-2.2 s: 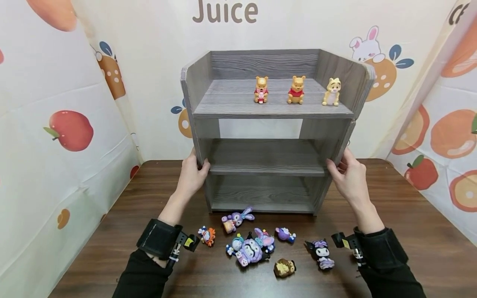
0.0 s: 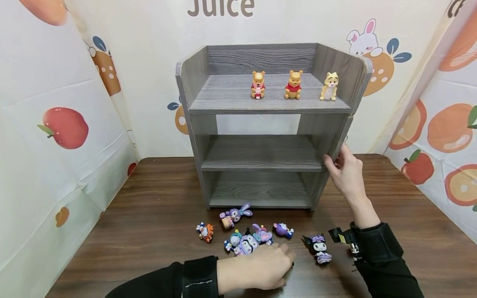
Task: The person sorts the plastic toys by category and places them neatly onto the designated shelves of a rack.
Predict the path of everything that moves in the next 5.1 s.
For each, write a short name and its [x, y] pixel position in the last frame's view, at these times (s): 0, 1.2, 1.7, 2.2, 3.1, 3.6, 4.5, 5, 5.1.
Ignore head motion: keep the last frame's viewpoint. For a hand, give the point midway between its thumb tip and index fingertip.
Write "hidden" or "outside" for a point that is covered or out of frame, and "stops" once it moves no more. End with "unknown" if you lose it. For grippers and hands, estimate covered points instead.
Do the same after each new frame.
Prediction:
brown owl figure: hidden hidden [281, 266] [273, 240] [235, 169] [226, 110] [216, 90] stops
left hand: [288, 276] [282, 272] [282, 269] [279, 245] [244, 171] [234, 109] [215, 83] stops

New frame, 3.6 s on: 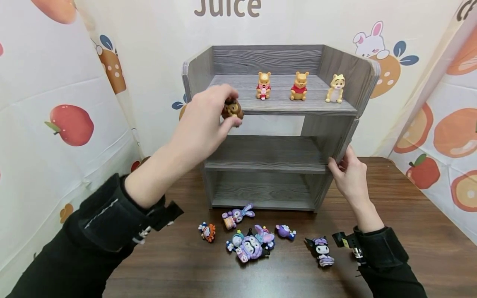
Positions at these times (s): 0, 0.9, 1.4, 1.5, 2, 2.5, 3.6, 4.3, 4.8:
brown owl figure: [232, 110] [221, 90] [222, 90] [222, 90] [218, 87] stops
left hand: [240, 110] [220, 83] [221, 85] [221, 85] [220, 78] [235, 101] [249, 206] [249, 208] [249, 210]

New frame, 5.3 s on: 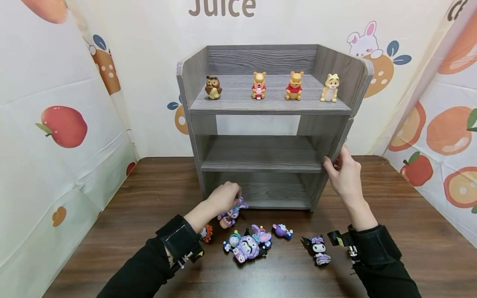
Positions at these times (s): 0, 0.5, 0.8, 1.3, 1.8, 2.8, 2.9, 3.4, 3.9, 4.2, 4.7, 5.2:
purple rabbit figure with cake: [232, 214] [227, 214] [225, 214] [226, 214] [225, 214] [230, 172] [228, 165] [225, 147] [222, 148] stops
left hand: [240, 203] [226, 206] [220, 208] [227, 214] [227, 213] [231, 171] [230, 163] [225, 142] [219, 136] [219, 134] [220, 132] [228, 140]

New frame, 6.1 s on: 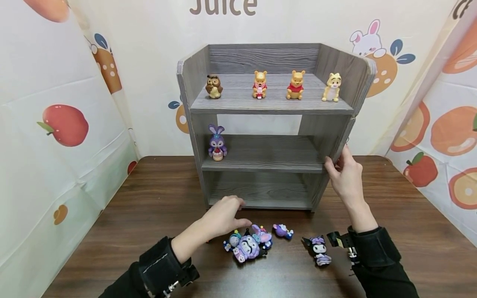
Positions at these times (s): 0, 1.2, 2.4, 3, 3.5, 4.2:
large Kuromi figure in purple bunny hood: [250, 245] [251, 244] [255, 216] [254, 171] [253, 150] [252, 144]
left hand: [248, 216] [254, 244] [255, 214] [251, 169] [252, 147] [250, 140]

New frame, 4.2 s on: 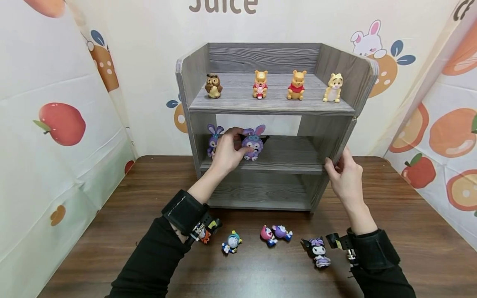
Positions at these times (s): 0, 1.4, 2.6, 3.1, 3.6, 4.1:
left hand: [250, 140] [243, 137] [198, 151] [200, 154] stops
right hand: [333, 153] [333, 152] [333, 152] [333, 153] [332, 154] [329, 172]

